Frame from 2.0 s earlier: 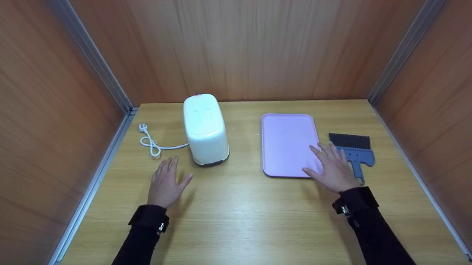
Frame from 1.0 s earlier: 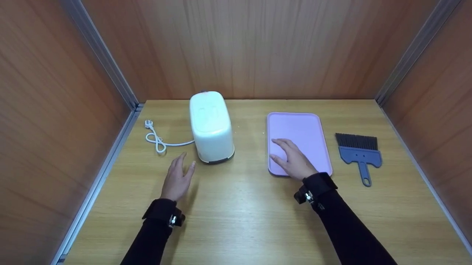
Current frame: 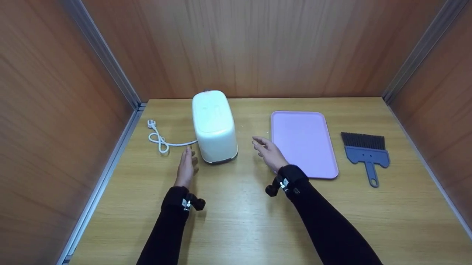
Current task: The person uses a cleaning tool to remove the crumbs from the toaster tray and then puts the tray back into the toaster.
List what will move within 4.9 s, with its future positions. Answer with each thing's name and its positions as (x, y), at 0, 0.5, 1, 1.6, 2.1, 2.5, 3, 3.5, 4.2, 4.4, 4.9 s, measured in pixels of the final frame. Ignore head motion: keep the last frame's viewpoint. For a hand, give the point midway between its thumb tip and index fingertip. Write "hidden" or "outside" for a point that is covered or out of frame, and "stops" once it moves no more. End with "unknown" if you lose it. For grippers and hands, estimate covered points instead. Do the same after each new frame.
left hand: (185, 147) (190, 144) (198, 140) stops
right hand: (250, 140) (241, 144) (235, 144) (232, 141) (231, 141) (233, 141) (235, 146) (223, 160) stops

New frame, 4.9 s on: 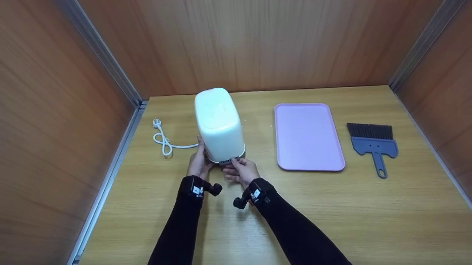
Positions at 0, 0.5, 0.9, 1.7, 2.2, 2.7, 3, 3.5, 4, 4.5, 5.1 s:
metal crumb tray: (226, 161) (228, 163) (226, 166) (228, 169) (228, 170) (228, 173) (228, 175) (229, 176) (230, 178) stops
right hand: (228, 161) (228, 163) (226, 166) (227, 174) (227, 177) (227, 184) (227, 187) (229, 189) (229, 192) (231, 195) (233, 199)

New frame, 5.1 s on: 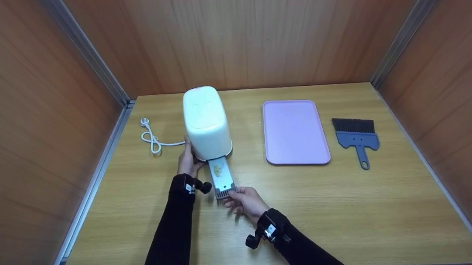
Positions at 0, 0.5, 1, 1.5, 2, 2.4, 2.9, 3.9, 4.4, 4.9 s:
metal crumb tray: (221, 177) (225, 178) (227, 181) (238, 176) (251, 169) (258, 163) (268, 158) (281, 148) (283, 146) (277, 145)
left hand: (190, 139) (190, 137) (190, 139) (191, 139) (191, 138) (186, 136) (181, 135) (183, 152) (223, 160) (256, 158)
right hand: (222, 194) (228, 195) (232, 200) (242, 195) (254, 188) (260, 181) (270, 176) (281, 167) (282, 165) (275, 163)

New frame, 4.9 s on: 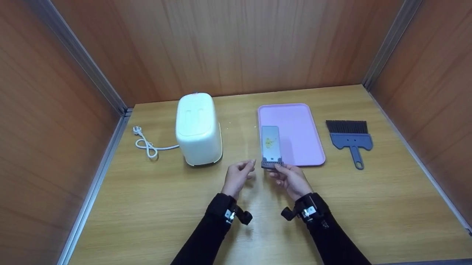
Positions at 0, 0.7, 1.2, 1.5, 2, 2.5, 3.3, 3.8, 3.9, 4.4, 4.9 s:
left hand: (251, 161) (263, 160) (263, 160) (262, 161) (262, 159) (252, 156) (243, 151) stops
right hand: (270, 165) (268, 164) (265, 165) (264, 165) (271, 169) (305, 170) (353, 163) (353, 163) (353, 163) (354, 162) (357, 162)

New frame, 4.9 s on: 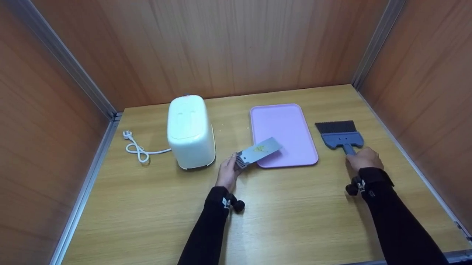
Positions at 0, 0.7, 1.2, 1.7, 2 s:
blue hand brush: (342, 138) (344, 132) (348, 130) (346, 121) (327, 118)
right hand: (350, 160) (354, 140) (362, 131) (363, 119) (352, 112)

